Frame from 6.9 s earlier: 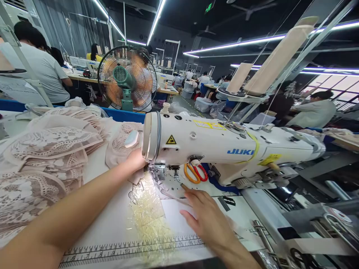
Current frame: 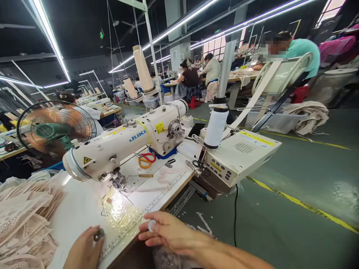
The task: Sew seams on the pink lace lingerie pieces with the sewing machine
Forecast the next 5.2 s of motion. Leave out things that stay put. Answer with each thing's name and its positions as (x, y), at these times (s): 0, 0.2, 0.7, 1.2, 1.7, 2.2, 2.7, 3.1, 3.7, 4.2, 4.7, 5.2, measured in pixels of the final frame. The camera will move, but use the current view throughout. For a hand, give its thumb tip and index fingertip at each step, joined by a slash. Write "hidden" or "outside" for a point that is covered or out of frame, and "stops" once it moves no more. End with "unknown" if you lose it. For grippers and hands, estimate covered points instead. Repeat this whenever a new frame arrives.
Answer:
metal bobbin case: (99, 235) (89, 229) (89, 229) (89, 229) hidden hidden hidden hidden hidden hidden hidden hidden
small round bobbin: (152, 225) (150, 216) (124, 185) (120, 132) (128, 123) (124, 119) hidden hidden hidden hidden hidden hidden
left hand: (100, 238)/(98, 232) (92, 230)/(87, 225) (128, 188)/(128, 190) (122, 133)/(121, 131) (131, 121)/(130, 120) (131, 120)/(127, 113) (121, 125)/(127, 124) (121, 128)/(125, 130) (122, 130)/(128, 132) stops
right hand: (149, 232)/(144, 220) (149, 224)/(148, 221) (128, 188)/(128, 188) (129, 124)/(127, 124) (136, 104)/(138, 101) (128, 107)/(133, 104) (136, 119)/(140, 121) (140, 118)/(140, 120) (141, 121)/(141, 122) (134, 123)/(135, 126) stops

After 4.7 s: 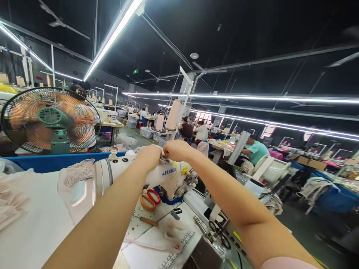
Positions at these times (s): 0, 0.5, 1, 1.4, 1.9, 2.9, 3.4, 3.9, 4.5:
right hand: (169, 155)/(166, 156) (170, 155)/(166, 156) (170, 155)/(166, 156) (166, 152)/(162, 152) (163, 150)/(162, 148) (167, 149)/(156, 149) (172, 151)/(162, 151) (167, 201)/(159, 201) (137, 194)/(139, 194)

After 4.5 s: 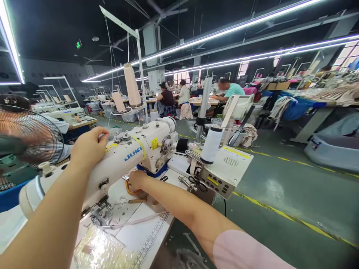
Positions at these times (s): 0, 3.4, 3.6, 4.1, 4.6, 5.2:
red and orange scissors: (132, 187) (140, 188) stops

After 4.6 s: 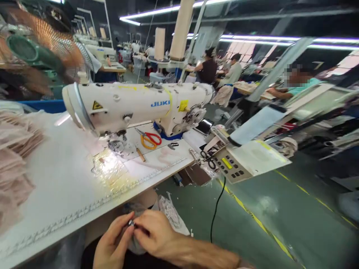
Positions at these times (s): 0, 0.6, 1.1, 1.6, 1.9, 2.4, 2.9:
metal bobbin case: (131, 223) (128, 236) (132, 240) (129, 238) (127, 236) (134, 249) hidden
left hand: (136, 228)/(134, 219) (125, 235)/(126, 228) (130, 240)/(129, 232) (131, 234)/(131, 228) (128, 233)/(126, 227) (132, 243)/(132, 241) unknown
right hand: (131, 236)/(133, 236) (133, 243)/(131, 245) (134, 232)/(134, 240) (136, 223)/(136, 231) (137, 234)/(139, 245) (137, 232)/(135, 242) (144, 228)/(143, 241)

